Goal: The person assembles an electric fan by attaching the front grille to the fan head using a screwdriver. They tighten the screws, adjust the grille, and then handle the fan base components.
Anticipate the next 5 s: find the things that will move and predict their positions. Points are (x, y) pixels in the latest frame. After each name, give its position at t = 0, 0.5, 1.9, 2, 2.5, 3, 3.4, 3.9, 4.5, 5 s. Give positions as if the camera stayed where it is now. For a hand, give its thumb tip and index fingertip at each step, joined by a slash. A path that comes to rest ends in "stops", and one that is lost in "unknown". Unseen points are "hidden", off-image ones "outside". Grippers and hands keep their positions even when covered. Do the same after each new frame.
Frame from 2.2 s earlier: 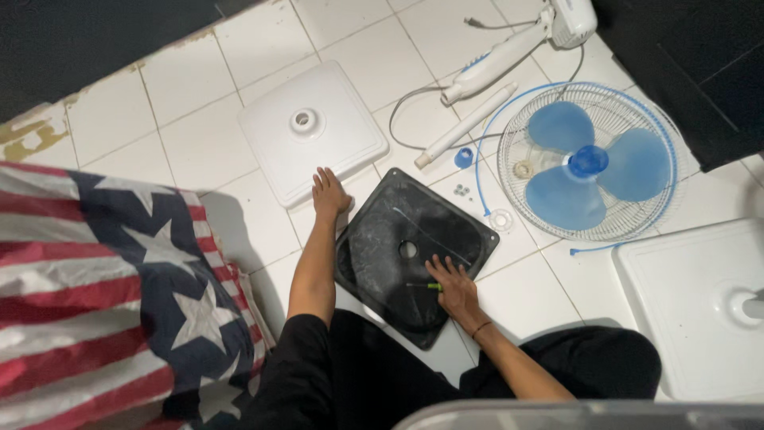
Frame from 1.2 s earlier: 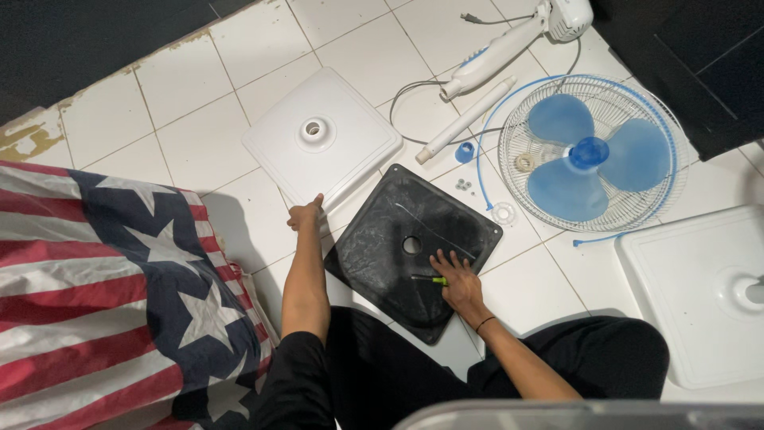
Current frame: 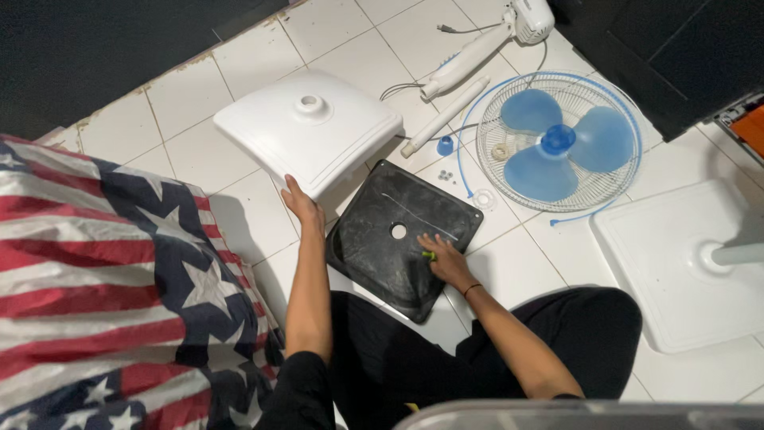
white square fan base cover: (309, 125) (367, 183) (411, 247) (410, 247) (410, 248) (406, 247) (410, 246) (415, 246) (416, 251) (429, 248)
green-handled screwdriver: (427, 254) (467, 239) (467, 276) (469, 274) (504, 231) (483, 230) (480, 256) (484, 259) (487, 258) (509, 239)
left hand: (283, 171)/(283, 176) (350, 255)/(356, 243) (361, 243)/(325, 241) (362, 247)/(324, 241) (367, 258)/(316, 256) (365, 257)/(314, 269) (361, 228)/(325, 222) (364, 226)/(338, 230) (366, 233)/(339, 237) (375, 232)/(343, 222)
right hand: (434, 261)/(417, 233) (457, 229)/(451, 228) (453, 278)/(460, 281) (453, 278)/(461, 280) (487, 233)/(503, 229) (465, 231)/(483, 205) (459, 249)/(463, 261) (457, 247)/(465, 259) (464, 251)/(471, 263) (486, 240)/(490, 245)

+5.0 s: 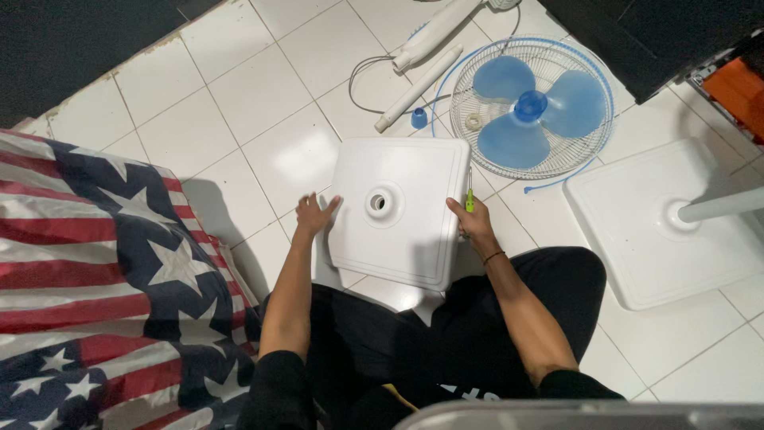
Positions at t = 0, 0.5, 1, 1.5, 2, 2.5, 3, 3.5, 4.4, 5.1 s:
white square fan base cover: (394, 211) (390, 206) (385, 208) (377, 201) (383, 214) (405, 256) (410, 268) (419, 272) hidden hidden
black square base plate: hidden hidden hidden hidden hidden (387, 231) (387, 230) (389, 225) (366, 207) (368, 207)
green-handled screwdriver: (469, 198) (469, 194) (471, 191) (482, 164) (479, 177) (494, 213) (481, 224) (477, 228) (458, 215) (469, 182)
left hand: (342, 197)/(312, 190) (390, 159)/(371, 129) (389, 180)/(364, 149) (383, 185)/(352, 154) (396, 231)/(364, 205) (408, 272)/(392, 251) (398, 284)/(402, 256) (410, 286)/(411, 261) (399, 263)/(401, 235) (428, 262)/(402, 212)
right hand: (447, 200)/(452, 206) (449, 206)/(454, 194) (452, 209)/(456, 194) (459, 174)/(468, 157) (461, 172)/(462, 187) (476, 216)/(472, 213) (465, 237)/(462, 220) (466, 245)/(464, 214) (442, 223)/(447, 208) (460, 186)/(462, 187)

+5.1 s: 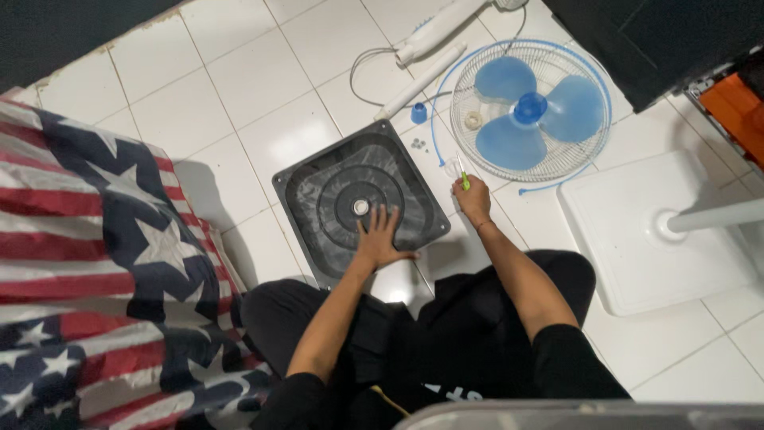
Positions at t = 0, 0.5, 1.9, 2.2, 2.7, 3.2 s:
green-handled screwdriver: (463, 179) (434, 137) (459, 170) (458, 209) (465, 227) (465, 228)
small metal screw: hidden hidden (439, 173) (441, 208) (438, 227) (442, 225)
left hand: (418, 258)/(394, 207) (416, 235)/(395, 202) (415, 197)/(414, 189) (435, 213)/(435, 203) (436, 228)/(434, 225) (435, 231)/(436, 224)
right hand: (454, 183)/(456, 185) (426, 136)/(431, 138) (444, 173)/(443, 175) (446, 206)/(442, 211) (445, 226)/(441, 225) (448, 224)/(443, 227)

